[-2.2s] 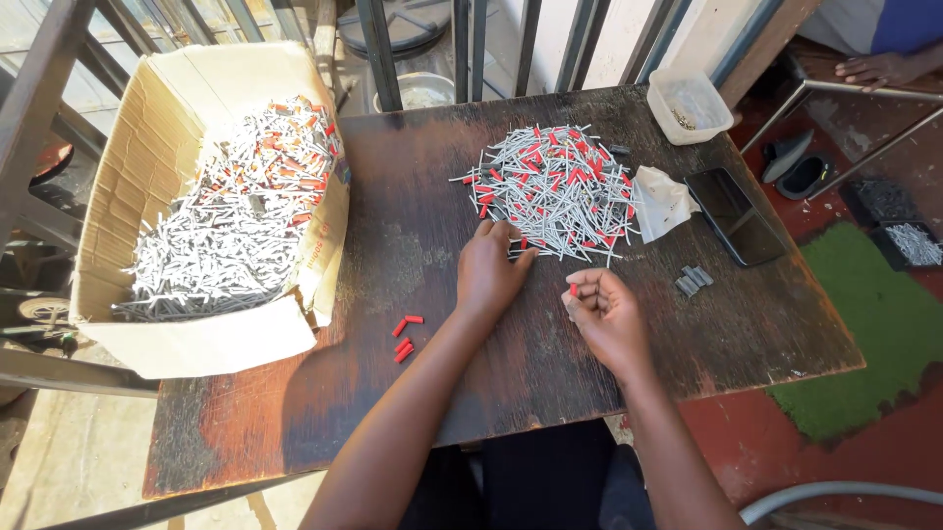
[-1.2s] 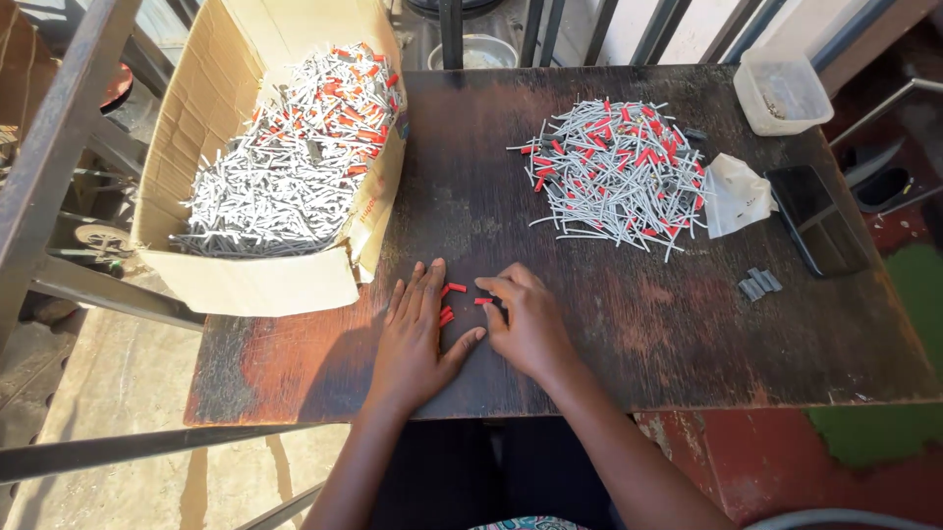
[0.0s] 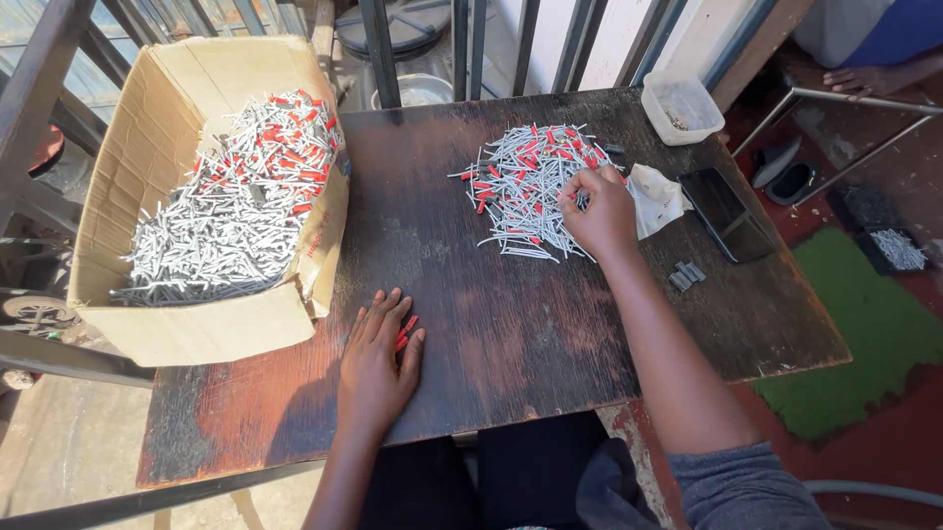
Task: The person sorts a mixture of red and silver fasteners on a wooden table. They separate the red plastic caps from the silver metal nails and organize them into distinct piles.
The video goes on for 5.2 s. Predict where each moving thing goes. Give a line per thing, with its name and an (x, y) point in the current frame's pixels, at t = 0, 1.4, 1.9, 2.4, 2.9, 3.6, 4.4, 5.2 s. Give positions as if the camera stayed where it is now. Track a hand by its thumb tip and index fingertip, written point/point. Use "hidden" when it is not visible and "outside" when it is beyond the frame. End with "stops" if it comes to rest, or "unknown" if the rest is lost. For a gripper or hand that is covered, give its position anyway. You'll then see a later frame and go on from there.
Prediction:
small red plastic cap: hidden hidden hidden hidden (583, 160) (419, 308) hidden hidden
left hand: (422, 330)/(410, 302) (428, 337)/(406, 301) (430, 343)/(392, 291) (435, 339)/(402, 292) (431, 339)/(400, 292) (441, 335)/(402, 294) (410, 328)/(414, 316) (438, 336)/(419, 300)
right hand: (562, 202)/(569, 197) (563, 224)/(563, 214) (424, 312)/(403, 294) (592, 160)/(585, 157) (588, 151)/(581, 142) (424, 291)/(418, 286) (425, 295)/(424, 298) (604, 175)/(599, 169)

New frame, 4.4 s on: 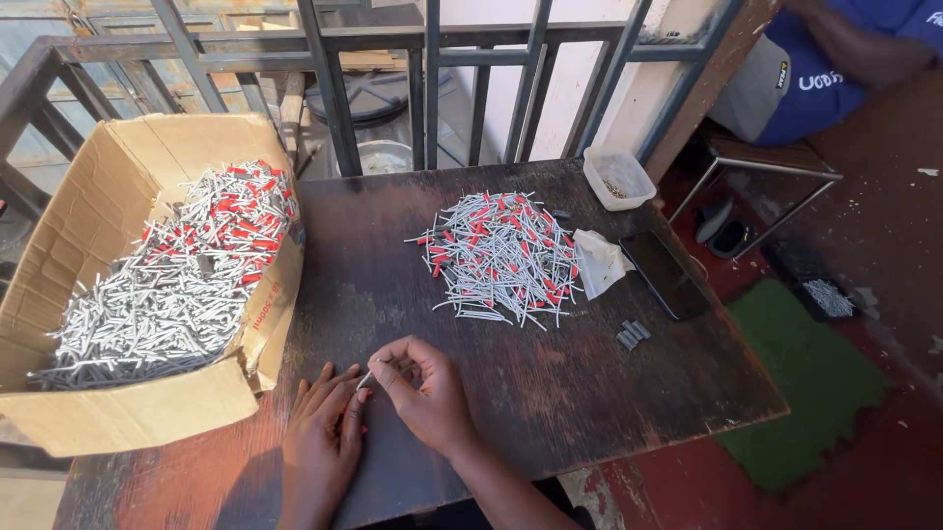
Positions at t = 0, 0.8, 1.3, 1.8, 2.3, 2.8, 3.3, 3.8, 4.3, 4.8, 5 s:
handful of red plastic caps: hidden hidden (546, 229) (551, 229) (557, 224) (559, 233) (561, 243) (567, 265) (574, 287) (580, 309) (574, 314)
left hand: (362, 397)/(367, 383) (391, 404)/(372, 367) (377, 395)/(372, 367) stops
right hand: (376, 363)/(375, 367) (553, 239)/(548, 234) (527, 238)/(536, 232) (556, 231)/(544, 223) (553, 218)/(545, 208) (523, 227)/(519, 218) (568, 243)/(562, 239) (540, 249)/(539, 239) (565, 301)/(585, 300) (548, 305)/(553, 297) (577, 302)/(574, 304)

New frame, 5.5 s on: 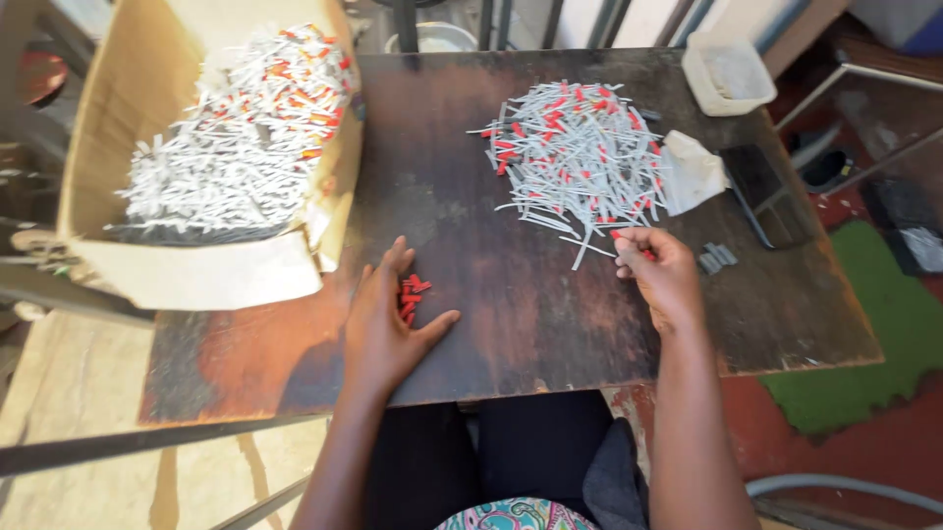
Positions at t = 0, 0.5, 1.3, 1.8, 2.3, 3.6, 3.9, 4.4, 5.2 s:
handful of red plastic caps: (631, 244) (419, 299) hidden hidden hidden hidden hidden hidden hidden
left hand: (456, 321)/(406, 245) (448, 320)/(389, 239) (424, 307)/(371, 243) (459, 335)/(375, 249) (438, 304)/(397, 259) (446, 307)/(404, 258) stops
right hand: (621, 249)/(620, 236) (441, 302)/(415, 255) (411, 287)/(400, 272) (411, 287)/(408, 279) (439, 279)/(441, 265) (597, 233)/(603, 227) (657, 234)/(654, 221) (635, 219)/(639, 210) (670, 216)/(647, 212)

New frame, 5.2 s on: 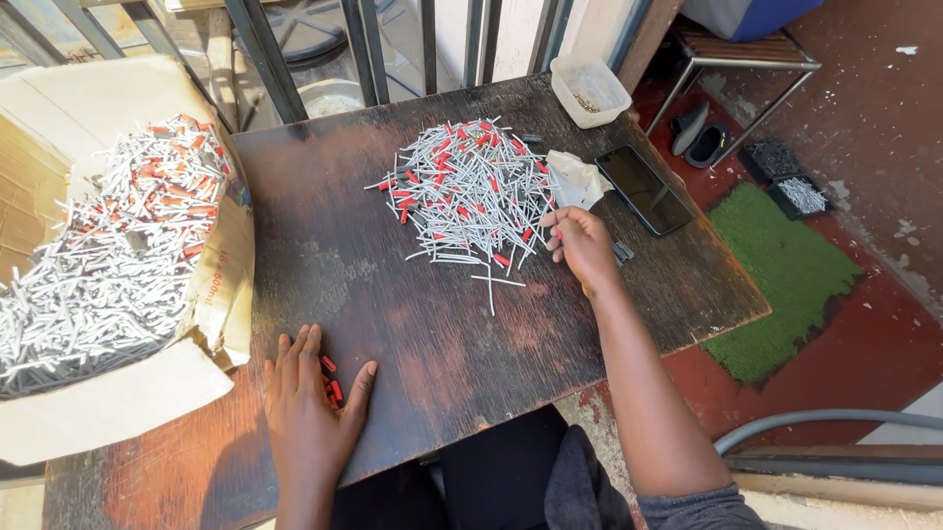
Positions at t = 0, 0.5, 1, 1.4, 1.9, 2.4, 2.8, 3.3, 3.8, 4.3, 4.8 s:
handful of red plastic caps: hidden (529, 244) (512, 244) (498, 244) (445, 314) (332, 379) hidden hidden hidden hidden hidden
small bunch of silver nails: hidden hidden hidden hidden hidden hidden hidden hidden (459, 326) (446, 311) (454, 312)
left hand: (371, 369)/(315, 330) (371, 368)/(315, 331) (370, 369)/(312, 331) (369, 371)/(311, 331) (382, 401)/(268, 347) (385, 386)/(279, 342) (341, 357)/(296, 329) (349, 363)/(301, 333) (452, 336)/(445, 314) (453, 330)/(427, 277) (455, 326)/(436, 287)
right hand: (565, 226)/(543, 227) (536, 254)/(531, 245) (513, 253)/(510, 240) (494, 252)/(498, 248) (460, 278)/(430, 286) (385, 313)/(339, 309) (480, 299)/(478, 289) (458, 331)/(494, 287) (477, 281)/(471, 248) (456, 279)/(450, 246) (453, 280)/(440, 254)

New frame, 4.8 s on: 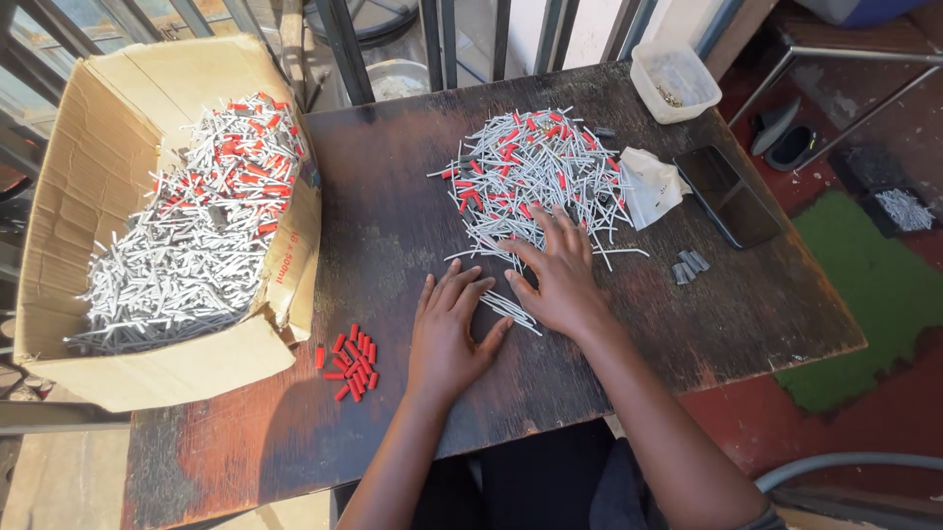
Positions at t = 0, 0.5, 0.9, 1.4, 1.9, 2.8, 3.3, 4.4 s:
small bunch of silver nails: (508, 308) (506, 316) (502, 320) (504, 323) (504, 323) (504, 323) (502, 333) (509, 325)
left hand: (511, 323)/(495, 283) (513, 329)/(496, 294) (516, 331)/(499, 285) (471, 280)/(396, 237) (498, 308)/(474, 250) (436, 290)/(445, 258) (490, 355)/(468, 322) (488, 350)/(496, 325)
right hand: (511, 276)/(500, 248) (534, 322)/(519, 314) (516, 279)/(508, 268) (530, 288)/(530, 277) (482, 286)/(477, 272) (531, 303)/(526, 286) (510, 339)/(498, 324) (519, 317)/(512, 306)

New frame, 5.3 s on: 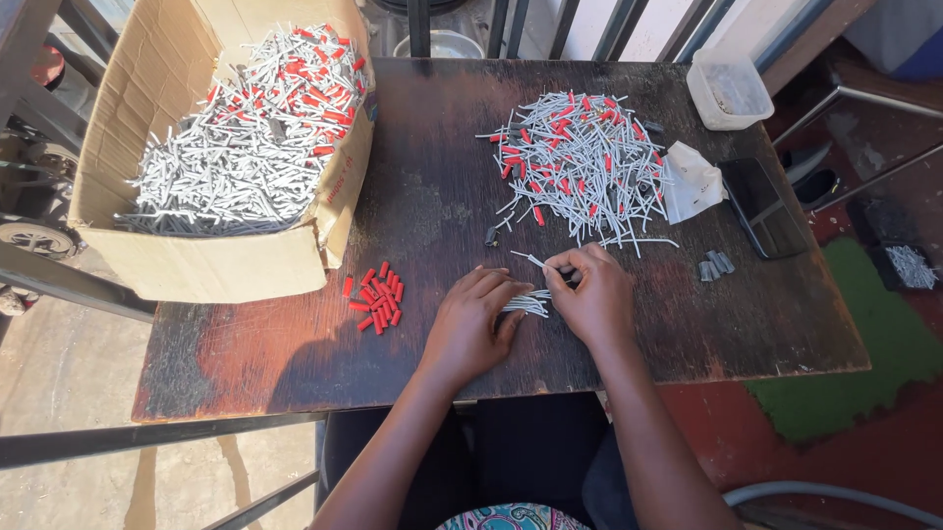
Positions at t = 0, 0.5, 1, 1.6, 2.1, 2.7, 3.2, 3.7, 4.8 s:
small bunch of silver nails: (528, 303) (522, 311) (512, 314) (512, 314) (519, 309) (527, 316) (518, 315) (523, 314) (508, 309)
dark grey plastic cap: (491, 236) (491, 236) (491, 236) (491, 236) (491, 236) (491, 236) (482, 245) (689, 276) (710, 274)
tiny brass piece: hidden hidden hidden hidden hidden (669, 309) (616, 294) stops
left hand: (523, 313)/(530, 292) (521, 324)/(519, 296) (524, 323)/(523, 298) (526, 322)/(523, 298) (525, 318)/(527, 293) (526, 327)/(524, 305) (520, 325)/(514, 307) (517, 325)/(516, 306) (519, 324)/(507, 284)
right hand: (548, 272)/(550, 268) (531, 269)/(522, 258) (490, 245)/(496, 226) (482, 250)/(494, 235) (523, 258)/(523, 258) (642, 297)/(645, 292) (485, 253)/(482, 242) (688, 290)/(699, 278) (631, 340)/(647, 314)

